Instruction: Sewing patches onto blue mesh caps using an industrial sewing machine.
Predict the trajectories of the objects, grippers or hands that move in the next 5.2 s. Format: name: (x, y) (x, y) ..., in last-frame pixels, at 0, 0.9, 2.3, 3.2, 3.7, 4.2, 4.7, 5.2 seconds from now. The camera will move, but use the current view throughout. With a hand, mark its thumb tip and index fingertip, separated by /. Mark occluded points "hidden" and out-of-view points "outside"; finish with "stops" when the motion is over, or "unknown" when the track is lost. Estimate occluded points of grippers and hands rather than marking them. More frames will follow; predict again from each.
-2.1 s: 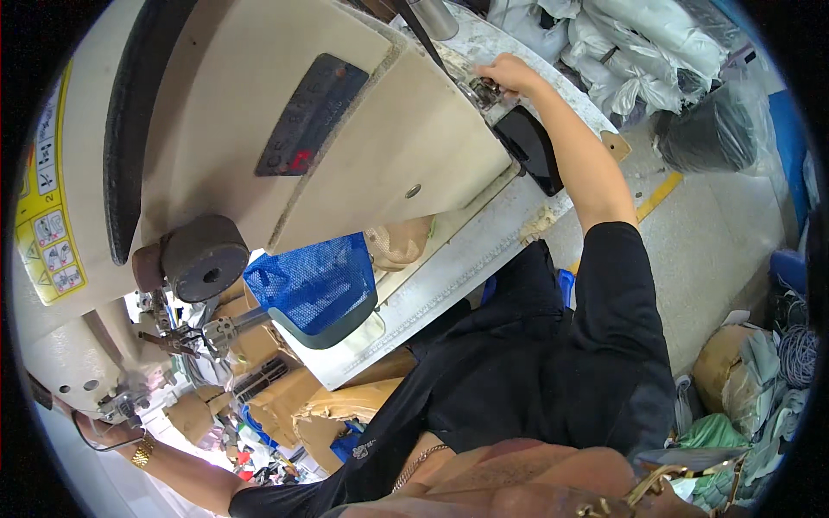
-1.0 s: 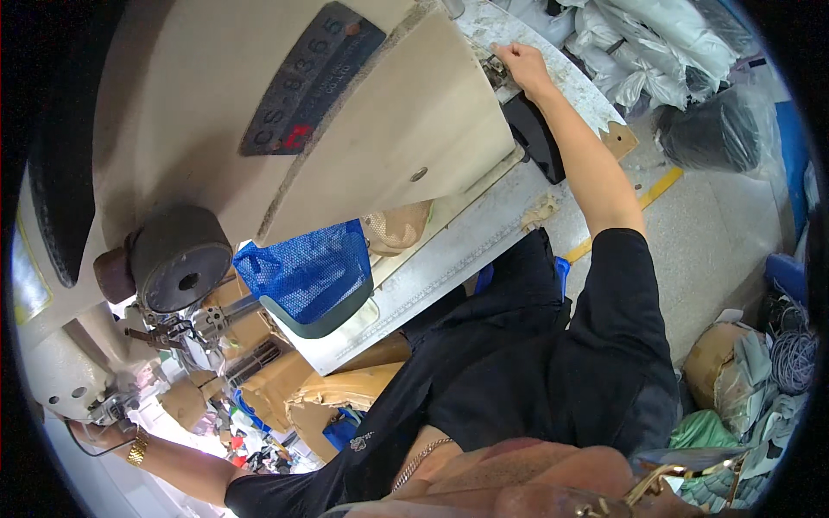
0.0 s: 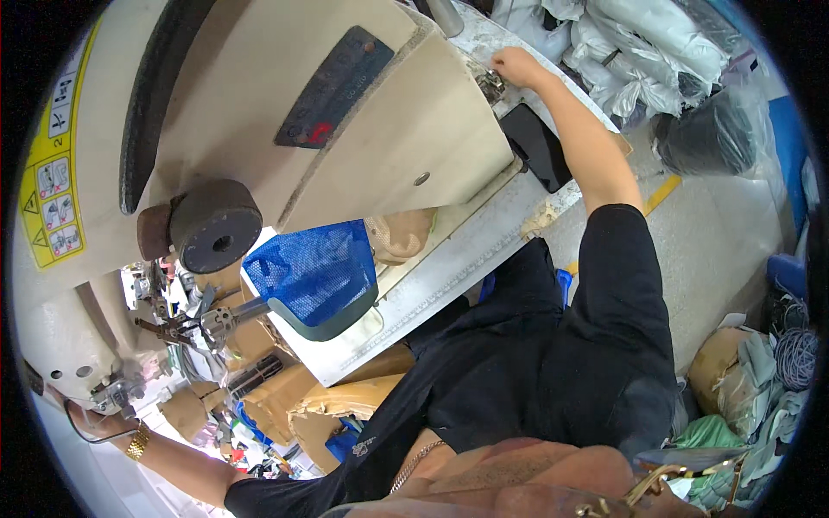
right hand: (487, 65)/(490, 63) (487, 64)/(491, 64) (480, 56)/(481, 55) (485, 67)/(486, 74) (501, 57)/(504, 57) (507, 262)/(497, 238) (408, 341)/(385, 324) (407, 346)/(405, 333)

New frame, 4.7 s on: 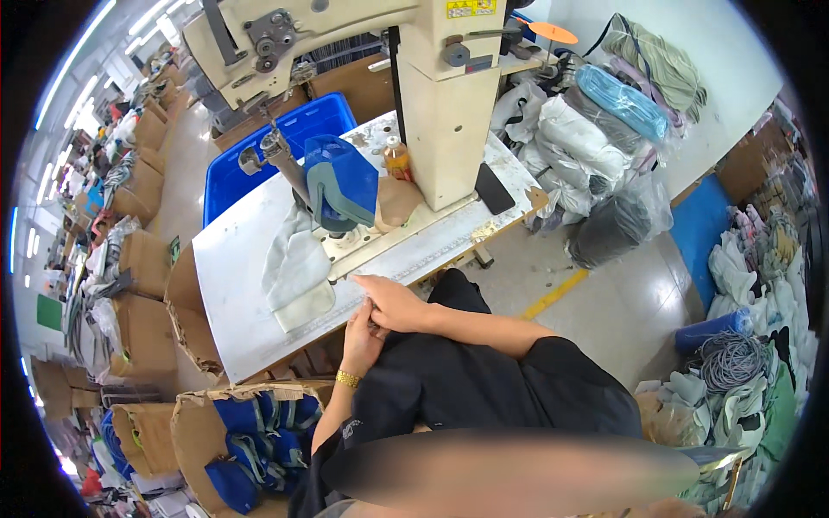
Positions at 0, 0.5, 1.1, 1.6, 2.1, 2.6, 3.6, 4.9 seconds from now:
left hand: (363, 301)/(376, 301) (376, 299)/(384, 299) (373, 283)/(376, 263) (354, 283)/(348, 262) (352, 296)/(355, 284) (357, 298)/(364, 286) (364, 299)/(367, 290) (361, 296)/(374, 287)
right hand: (369, 303)/(354, 278) (373, 296)/(371, 290) (381, 283)/(381, 291) (364, 281)/(363, 288) (363, 288)/(360, 287) (377, 292)/(375, 290) (380, 282)/(378, 284) (374, 281)/(377, 290)

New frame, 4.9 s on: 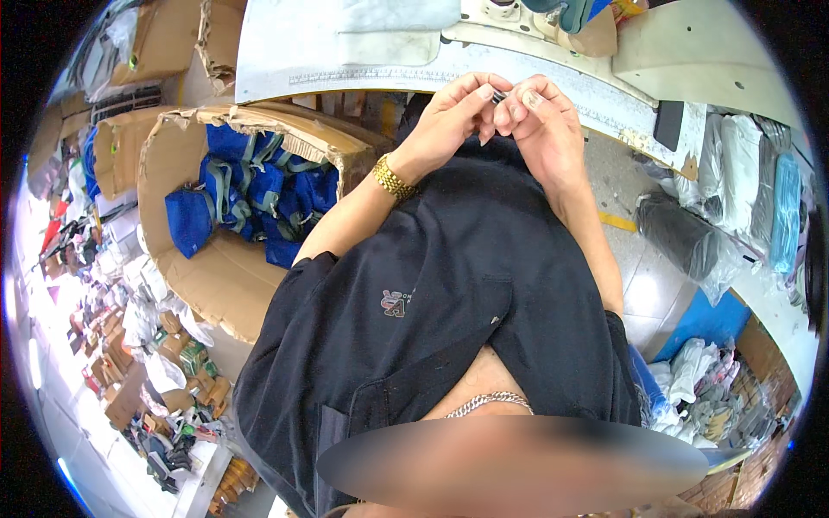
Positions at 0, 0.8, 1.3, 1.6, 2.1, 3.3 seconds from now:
small metal bobbin case with bobbin: (497, 97) (496, 97) (476, 74) (481, 14) hidden hidden
left hand: (486, 89)/(508, 92) (486, 87)/(504, 97) (462, 63)/(481, 72) (473, 18)/(482, 13) unknown
right hand: (530, 94)/(523, 107) (524, 98)/(514, 105) (483, 126)/(482, 137) (536, 84)/(527, 84) outside unknown

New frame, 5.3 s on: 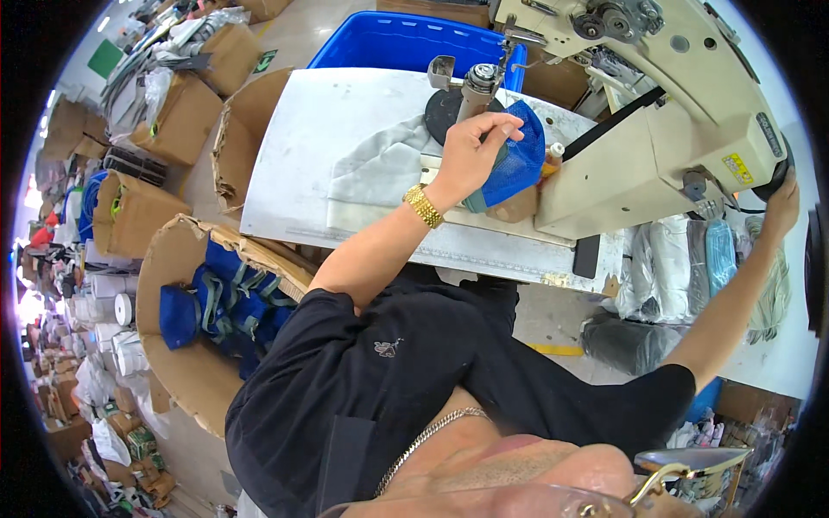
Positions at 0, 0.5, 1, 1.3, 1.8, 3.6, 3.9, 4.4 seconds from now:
blue mesh cap with grey patch: (512, 158) (512, 158) (512, 158) (512, 158) (512, 158) (512, 158) (512, 158) (482, 182)
left hand: (512, 127)/(520, 126) (518, 158)/(520, 137) (516, 156)/(519, 137) (523, 161)/(528, 141) (521, 164)/(527, 142) (449, 120)/(446, 102) (430, 172)/(433, 171) (472, 185)/(478, 168)
right hand: (787, 175)/(783, 177) (753, 206)/(756, 195) (533, 82)/(532, 79) (530, 87)/(533, 82) (546, 89)/(546, 85) (549, 245)/(547, 247) (541, 236)/(539, 232) (548, 218)/(549, 210)

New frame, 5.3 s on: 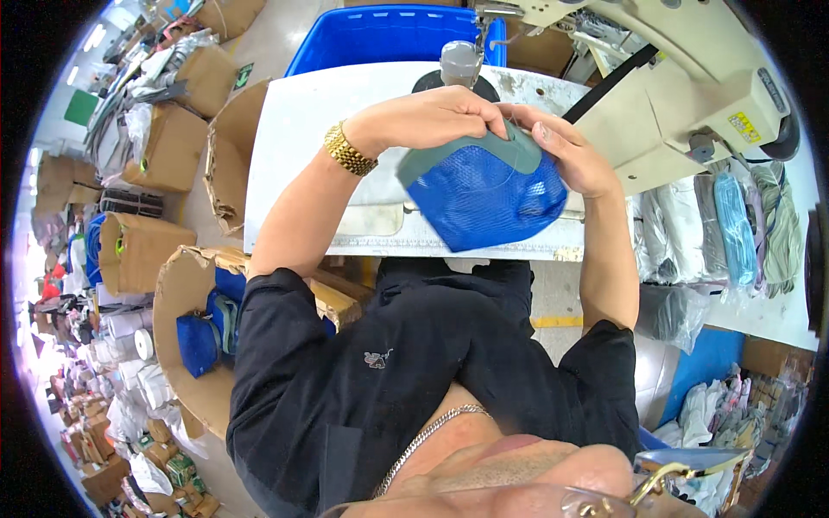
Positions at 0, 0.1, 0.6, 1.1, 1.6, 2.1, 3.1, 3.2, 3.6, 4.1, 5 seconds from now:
blue mesh cap with grey patch: (483, 185) (468, 180) (479, 150) (465, 120) (464, 120) (469, 121) (471, 125) (470, 125) (467, 121) (463, 114) (442, 112)
left hand: (480, 133)/(493, 141) (485, 127)/(493, 136) (466, 93)/(472, 74) (460, 46)/(447, 30) (470, 101)/(464, 54) (475, 94)/(465, 52) (483, 101)/(459, 51) (481, 101)/(458, 51) (478, 94)/(458, 49) (468, 84)/(458, 47) (457, 68)/(456, 44)
right hand: (527, 129)/(499, 112) (521, 115)/(494, 105) (505, 88)/(501, 99) (504, 64)/(496, 67) (489, 77)/(482, 60) (492, 54)/(488, 50) (499, 60)/(488, 47) (498, 60)/(486, 47) (499, 56)/(488, 40) (506, 72)/(499, 45) (494, 97)/(499, 59)

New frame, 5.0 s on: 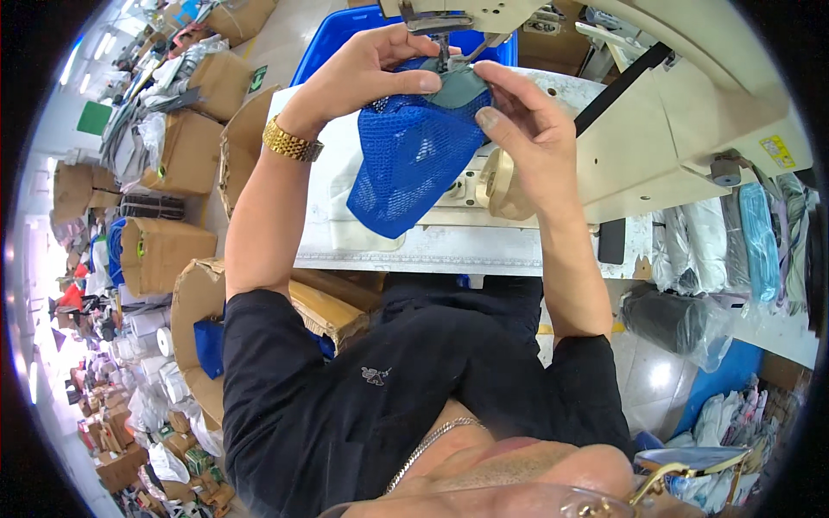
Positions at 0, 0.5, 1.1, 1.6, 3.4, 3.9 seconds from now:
blue mesh cap with grey patch: (417, 140) (437, 137) (444, 135) (440, 125) (440, 115) (462, 105)
left hand: (437, 85)/(440, 54) (440, 121)/(440, 93) (441, 117)/(439, 89) (436, 115)/(435, 96) (438, 94)/(432, 74) (471, 85)/(469, 64)
right hand: (480, 116)/(484, 70) (462, 118)/(475, 68) (476, 91)/(451, 83) (463, 102)/(447, 91) (647, 134)/(642, 104) unknown

